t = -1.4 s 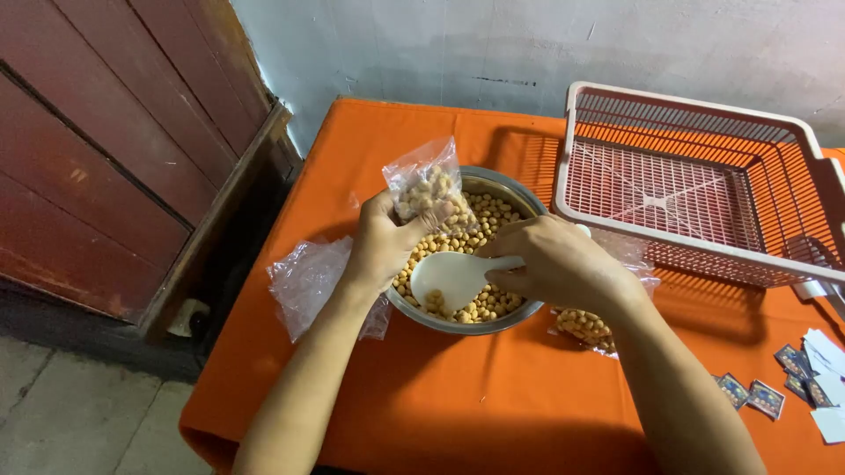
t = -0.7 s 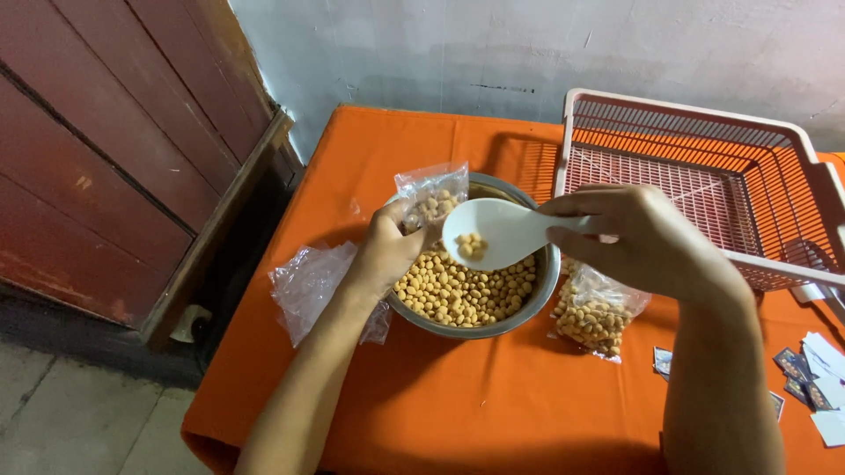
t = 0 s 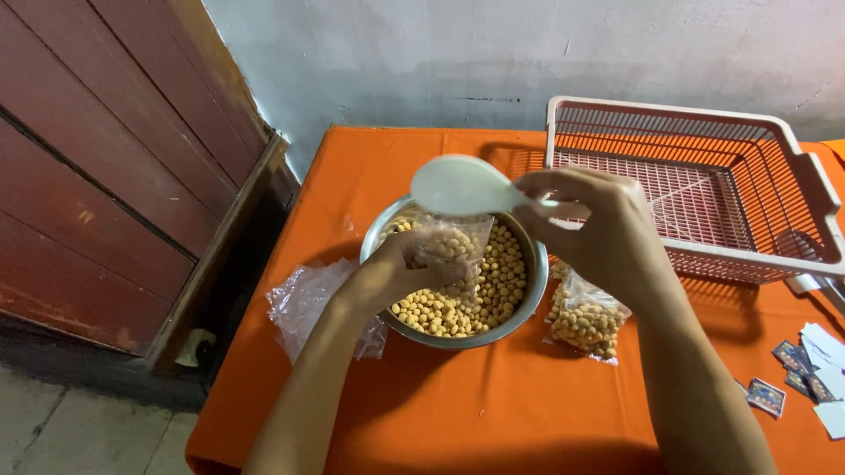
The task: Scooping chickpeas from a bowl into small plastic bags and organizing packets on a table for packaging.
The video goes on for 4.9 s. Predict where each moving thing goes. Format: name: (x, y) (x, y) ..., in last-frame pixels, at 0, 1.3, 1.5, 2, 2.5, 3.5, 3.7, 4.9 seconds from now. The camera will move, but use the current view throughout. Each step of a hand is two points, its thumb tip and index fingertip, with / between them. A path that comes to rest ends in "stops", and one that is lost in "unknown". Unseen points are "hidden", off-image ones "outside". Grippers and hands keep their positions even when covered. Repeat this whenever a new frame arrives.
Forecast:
white plastic spoon: (475, 189) (495, 256) (501, 194) (474, 186) (461, 289) stops
small clear bag of chickpeas: (453, 251) (421, 215) (446, 250) (451, 246) (447, 235) (532, 382) (554, 445) outside
left hand: (462, 271)/(469, 241) (438, 235)/(423, 217) (456, 265)/(458, 228) (458, 267)/(457, 232) (459, 268)/(455, 221) (559, 391)/(558, 381) (570, 433)/(569, 442) outside
right hand: (516, 211)/(512, 191) (542, 260)/(526, 237) (555, 213)/(543, 186) (519, 215)/(518, 193) (493, 246)/(485, 198) (507, 381)/(482, 256) (521, 424)/(508, 408) outside/(625, 456)

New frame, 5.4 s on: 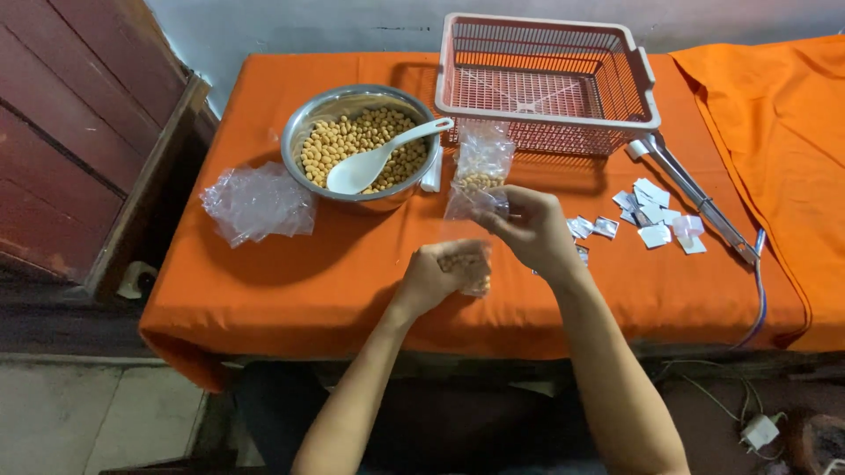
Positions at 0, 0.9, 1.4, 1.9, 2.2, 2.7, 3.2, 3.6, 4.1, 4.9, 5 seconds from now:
left hand: (497, 281)/(493, 253) (470, 284)/(464, 230) (452, 208)/(448, 194) (434, 217)/(444, 212) (443, 211)/(447, 207) (444, 212)/(436, 197) (452, 218)/(441, 200) (441, 223)/(444, 215) (435, 230)/(446, 229) (447, 225)/(451, 217) (449, 224)/(452, 217)
right hand: (470, 214)/(475, 209) (463, 255)/(467, 225) (481, 207)/(481, 201) (494, 216)/(484, 207) (476, 221)/(473, 208) (477, 219)/(478, 203) (474, 214)/(473, 213) (477, 224)/(476, 208) (475, 223)/(474, 217) stops

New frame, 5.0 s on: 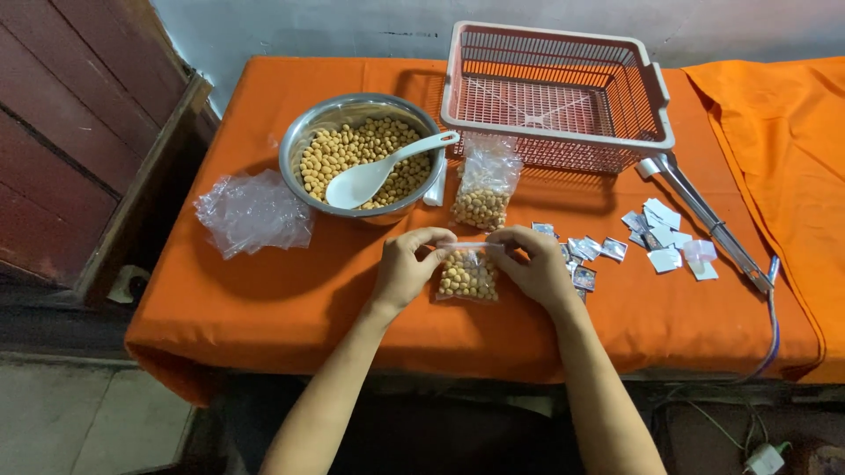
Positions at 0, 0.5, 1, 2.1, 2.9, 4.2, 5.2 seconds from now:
small clear bag of chickpeas: (467, 273) (476, 281) (474, 285) (478, 281) (481, 288) (474, 295) (471, 290)
small dark printed label: (584, 278) (584, 278) (584, 278) (584, 278) (582, 279) (477, 273) (473, 273)
left hand: (452, 244)/(456, 236) (462, 272)/(469, 254) (476, 304)/(475, 267) (478, 291)/(476, 268) (473, 291)/(474, 273) (475, 299)/(463, 272) (472, 295)/(456, 251)
right hand: (484, 249)/(484, 240) (494, 258)/(486, 257) (481, 290)/(480, 268) (484, 289)/(490, 266) (585, 279)/(583, 274) (477, 265)/(477, 267) (489, 285)/(499, 241)

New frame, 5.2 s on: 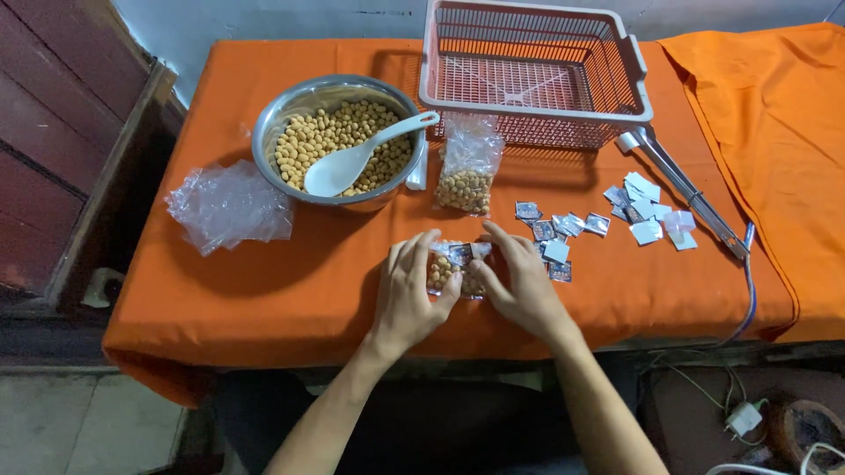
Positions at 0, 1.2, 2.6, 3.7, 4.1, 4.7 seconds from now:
small clear bag of chickpeas: (458, 270) (475, 46) (460, 53) stops
small clear bag of chickpeas: (465, 181) (465, 181) (467, 193) (453, 279) (444, 270) (452, 274)
small dark printed label: (459, 253) (481, 41) (462, 42) stops
left hand: (460, 276)/(441, 233) (422, 269)/(417, 246) (461, 213)/(449, 192) (442, 242)/(438, 238) (442, 252)/(443, 237) (445, 238)/(449, 237)
right hand: (477, 265)/(484, 221) (483, 51)/(468, 4) (488, 172)/(484, 152) (461, 275)/(467, 211) (452, 298)/(447, 279) (471, 242)/(493, 193)

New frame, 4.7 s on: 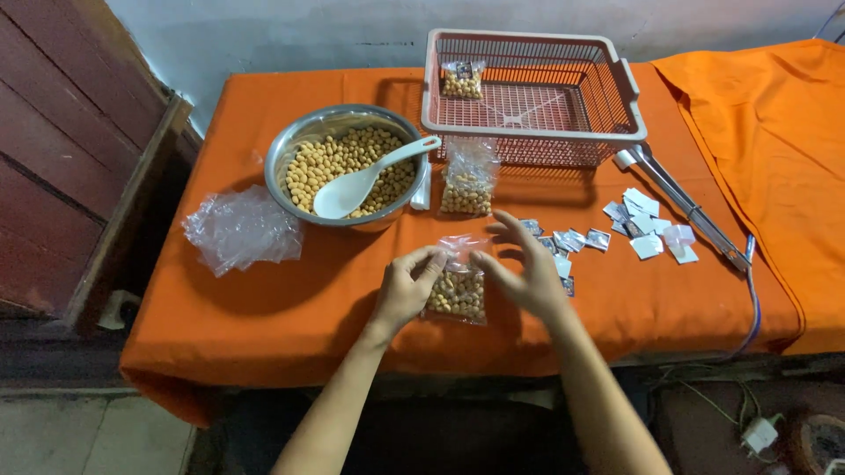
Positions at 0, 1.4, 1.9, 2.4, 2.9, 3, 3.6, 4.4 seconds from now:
small clear bag of chickpeas: (457, 289) (453, 301) (450, 279) (442, 270) (441, 268) (441, 264) (447, 278) (447, 274)
left hand: (449, 255)/(453, 253) (481, 293)/(474, 265) (462, 262)/(456, 242) (444, 241)/(458, 238) (446, 227)/(451, 223) (442, 224)/(446, 223) (451, 232)/(449, 225) (424, 236)/(434, 237)
right hand: (474, 258)/(494, 211) (503, 179)/(499, 160) (472, 240)/(490, 194) (416, 329)/(429, 286) (415, 329)/(423, 277) (411, 333)/(421, 277) (465, 232)/(473, 207) (479, 233)/(462, 226)

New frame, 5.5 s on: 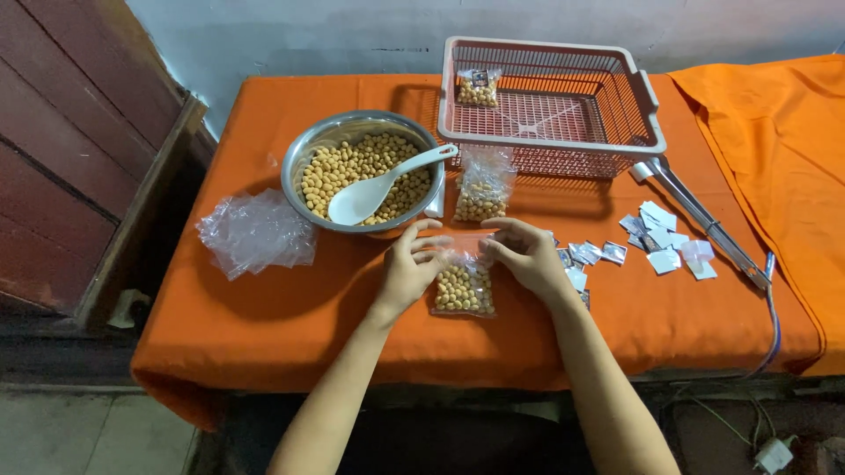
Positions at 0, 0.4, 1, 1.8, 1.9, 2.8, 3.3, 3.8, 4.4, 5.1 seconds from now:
small dark printed label: (585, 300) (585, 300) (585, 300) (585, 300) (585, 300) (585, 300) (585, 300) (577, 301) (583, 309) (586, 331)
left hand: (451, 252)/(439, 226) (451, 245)/(439, 223) (440, 253)/(447, 258) (453, 252)/(452, 239) (446, 247)/(451, 239) (469, 301)/(470, 266) (464, 308)/(466, 273) (464, 305)/(469, 278) stops
right hand: (485, 244)/(480, 222) (478, 249)/(478, 242) (485, 256)/(482, 259) (477, 259)/(475, 241) (480, 264)/(478, 245) (489, 270)/(490, 272) (504, 308)/(487, 286) (580, 301)/(591, 283) (579, 310)/(583, 307) (597, 327)/(598, 329)

